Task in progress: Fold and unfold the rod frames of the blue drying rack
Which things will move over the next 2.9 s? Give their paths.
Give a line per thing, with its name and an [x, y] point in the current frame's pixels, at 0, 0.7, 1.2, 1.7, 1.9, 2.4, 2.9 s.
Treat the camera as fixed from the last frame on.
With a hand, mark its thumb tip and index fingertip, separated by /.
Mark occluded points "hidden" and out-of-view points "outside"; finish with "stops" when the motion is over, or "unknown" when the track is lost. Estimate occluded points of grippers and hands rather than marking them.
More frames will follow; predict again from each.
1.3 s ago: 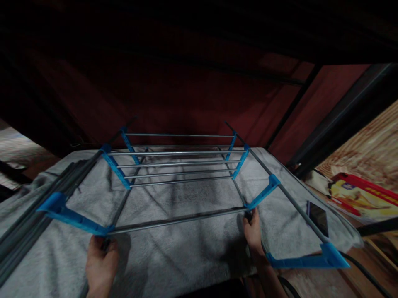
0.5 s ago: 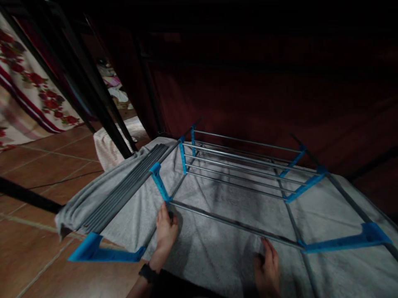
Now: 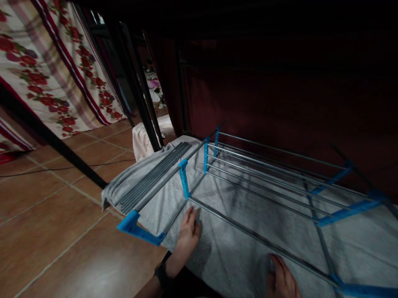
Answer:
left hand: [196, 223]/[198, 211] [143, 256]/[146, 257] [135, 204]/[136, 194] [143, 199]/[144, 196] [143, 198]/[144, 197] [147, 197]/[148, 195] [146, 196]/[147, 189]

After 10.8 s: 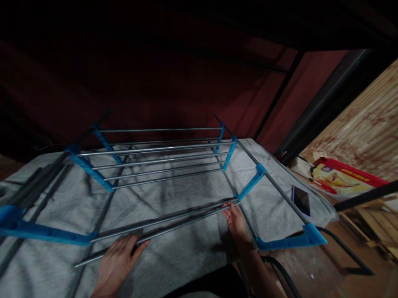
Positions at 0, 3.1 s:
gray metal rod: [167, 229] [184, 227]

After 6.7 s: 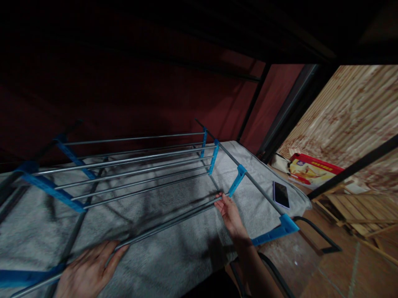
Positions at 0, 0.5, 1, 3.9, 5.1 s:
gray metal rod: [154, 231] [155, 232] [154, 232] [163, 232] [162, 233]
left hand: [108, 258]/[119, 249] [106, 261]/[123, 250] [118, 254]/[122, 251] [33, 290]/[37, 283] [39, 278]/[48, 274]
right hand: [223, 195]/[223, 197] [223, 195]/[222, 197] [223, 195]/[223, 197] [189, 217]/[189, 216] [142, 246]/[135, 246]

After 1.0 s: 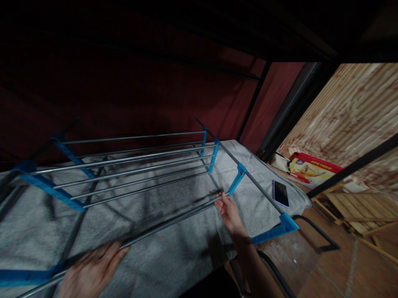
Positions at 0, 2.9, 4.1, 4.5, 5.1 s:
gray metal rod: [154, 231] [163, 231] [162, 231] [165, 230] [165, 231]
left hand: [117, 253]/[122, 250] [32, 290]/[36, 282] [39, 277]/[47, 273] [41, 275]/[49, 273] [45, 275]/[57, 274]
right hand: [223, 194]/[222, 196] [189, 216]/[189, 215] [142, 245]/[135, 245] [118, 256]/[105, 253] [73, 274]/[51, 275]

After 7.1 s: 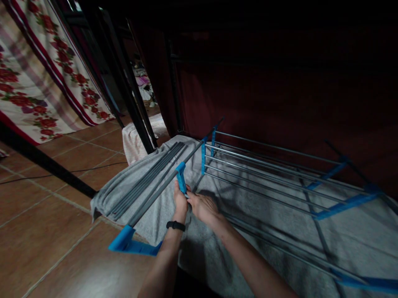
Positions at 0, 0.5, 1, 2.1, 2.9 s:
left hand: [176, 181]/[187, 189] [175, 182]/[187, 189] [181, 195]/[187, 196] [192, 199]/[189, 200] [191, 199]/[189, 196]

